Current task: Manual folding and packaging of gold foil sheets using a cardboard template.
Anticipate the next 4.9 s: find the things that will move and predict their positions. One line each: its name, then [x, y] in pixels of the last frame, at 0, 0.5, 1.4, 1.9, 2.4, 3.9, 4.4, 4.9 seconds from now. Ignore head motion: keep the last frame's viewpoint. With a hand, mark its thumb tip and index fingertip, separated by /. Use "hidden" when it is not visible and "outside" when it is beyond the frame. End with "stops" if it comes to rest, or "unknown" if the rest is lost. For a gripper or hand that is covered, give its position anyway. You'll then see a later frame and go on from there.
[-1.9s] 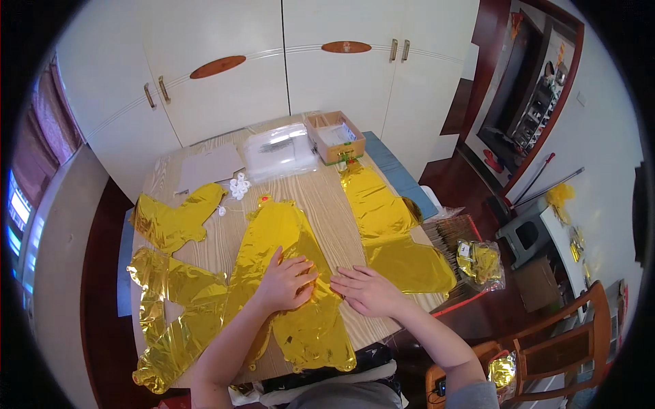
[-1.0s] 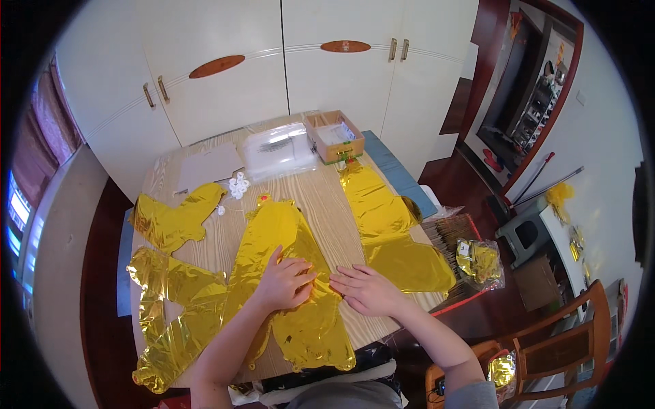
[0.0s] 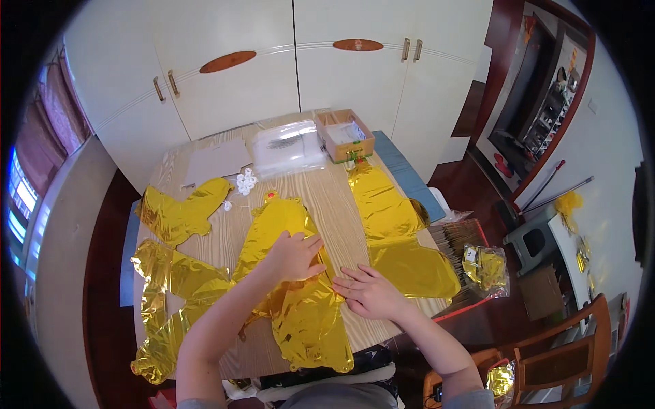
left hand: [322, 268]/[318, 240] [314, 261]/[310, 214] [311, 264]/[306, 210] [312, 265]/[309, 209] [308, 250]/[296, 206] [290, 315]/[282, 272] [253, 312]/[229, 295] [247, 336]/[226, 331]
right hand: [350, 301]/[337, 286] [354, 305]/[339, 294] [326, 254]/[322, 243] [341, 295]/[332, 273] [347, 309]/[338, 289] [326, 287]/[328, 257] [324, 292]/[324, 259] [328, 304]/[329, 270]

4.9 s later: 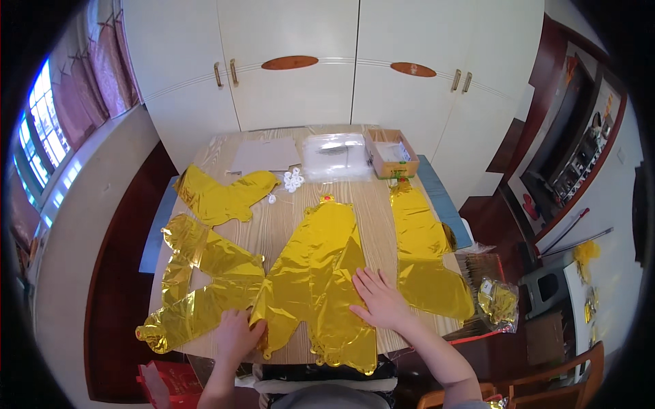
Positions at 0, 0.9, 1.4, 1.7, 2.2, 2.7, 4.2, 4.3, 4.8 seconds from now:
gold foil letter balloon: [320, 281] [334, 280] stops
left hand: [266, 324]/[246, 316] [328, 291]/[323, 270] [314, 288]/[309, 255] [312, 279]/[306, 244] [315, 279]/[311, 242] [314, 281]/[309, 237] [314, 274]/[309, 234] [317, 278]/[314, 240] [315, 277]/[309, 239]
right hand: [352, 307]/[358, 276] [343, 285]/[342, 272] [345, 292]/[341, 287] [345, 292]/[341, 287] [347, 291]/[345, 291] [348, 290]/[343, 282] [330, 307]/[319, 287] stops

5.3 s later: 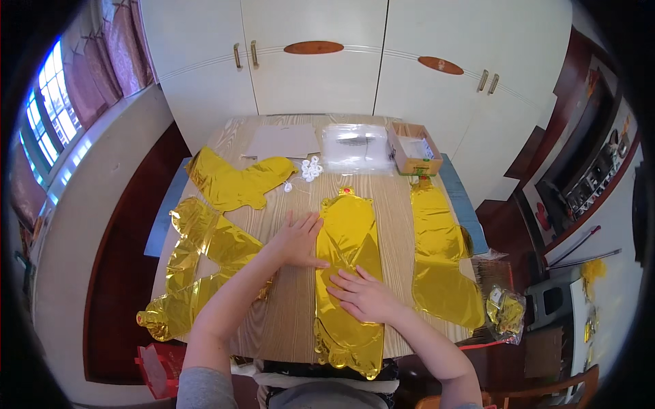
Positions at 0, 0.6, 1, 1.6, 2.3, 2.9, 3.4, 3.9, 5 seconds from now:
left hand: [326, 266]/[317, 219] [327, 266]/[318, 219] [327, 250]/[317, 214] [330, 272]/[330, 234] unknown
right hand: [343, 305]/[331, 287] [328, 308]/[314, 294] [333, 326]/[314, 316] [332, 328]/[312, 314] [331, 326]/[316, 305] [339, 323]/[325, 312] [334, 323]/[320, 308] [333, 324]/[316, 315] [332, 325]/[315, 310]

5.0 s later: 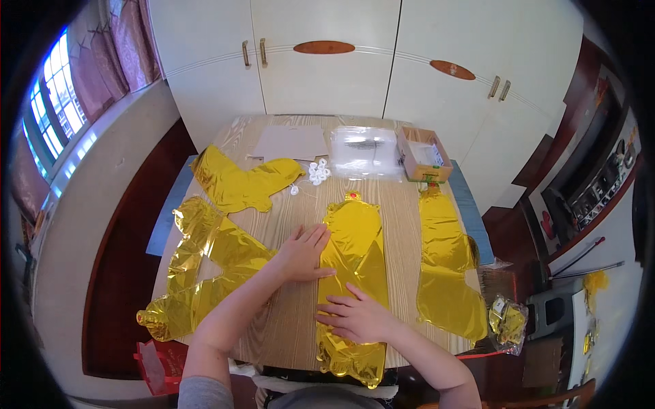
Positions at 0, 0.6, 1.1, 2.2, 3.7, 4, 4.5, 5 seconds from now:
gold foil letter balloon: [352, 283] [352, 286] [352, 283] [354, 280] [355, 268] [360, 280] [354, 307] [354, 307]
cardboard card with printed front: [291, 142] [291, 142] [291, 142] [291, 142] [290, 138] [339, 142] [366, 237] [358, 261]
left hand: [332, 272]/[325, 230] [325, 235]/[321, 211] [321, 226]/[317, 207] [325, 236]/[326, 227] [319, 143]/[316, 139] [346, 158]/[351, 144] [345, 258]/[349, 226] [338, 292]/[348, 264]
right hand: [334, 332]/[318, 317] [341, 335]/[319, 326] [355, 269]/[350, 250] [364, 218]/[365, 203] [367, 214]/[368, 199] [381, 211]/[386, 196] [398, 247]/[396, 239] [395, 264]/[404, 243]

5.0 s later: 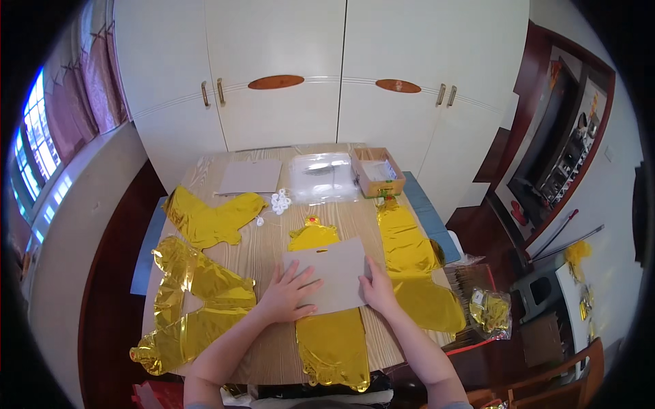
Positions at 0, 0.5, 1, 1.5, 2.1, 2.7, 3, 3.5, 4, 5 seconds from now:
gold foil letter balloon: [330, 317] [330, 317] [330, 317] [330, 317] [330, 317] [330, 317] [330, 317] [322, 320] [323, 278] [313, 306]
cardboard card with printed front: [325, 277] [323, 280] [322, 281] [323, 281] [323, 282] [322, 282] [321, 282] [322, 283] [323, 283] [313, 314]
left hand: [313, 309]/[318, 282] [312, 310]/[318, 289] [309, 311]/[320, 296] [308, 312]/[321, 298] [310, 311]/[323, 299] [311, 312]/[322, 299] [310, 311]/[321, 297] [310, 309]/[322, 298] [301, 302]/[311, 287] [296, 356]/[293, 332]
right hand: [362, 276]/[368, 256] [354, 307]/[351, 286] [358, 305]/[349, 297] [354, 309]/[349, 300] [354, 309]/[349, 300] [356, 309]/[348, 296] [355, 333]/[342, 304] [363, 346]/[350, 341] [343, 271]/[347, 263] [342, 347]/[350, 301]

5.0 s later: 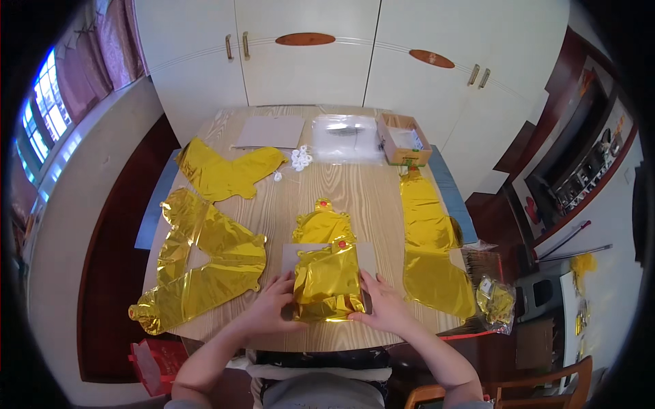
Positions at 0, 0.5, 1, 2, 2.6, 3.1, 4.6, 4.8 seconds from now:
gold foil letter balloon: [327, 270] [327, 270] [327, 269] [328, 270] [327, 268] [329, 264] [327, 239] [327, 239]
cardboard card with printed front: [329, 278] [328, 279] [327, 278] [330, 278] [330, 279] [394, 165] [329, 299] [332, 298]
left hand: [302, 322]/[302, 296] [296, 305]/[288, 297] [349, 359]/[342, 317] [346, 360]/[344, 317] [344, 357]/[344, 316] [345, 359]/[345, 317] [335, 342]/[333, 307] [336, 340]/[334, 305]
right hand: [351, 317]/[365, 269] [353, 308]/[364, 268] [356, 302]/[365, 268] [352, 277]/[361, 236] [356, 241]/[361, 241] [451, 185]/[451, 184] [368, 311]/[367, 297] [361, 260]/[365, 235]

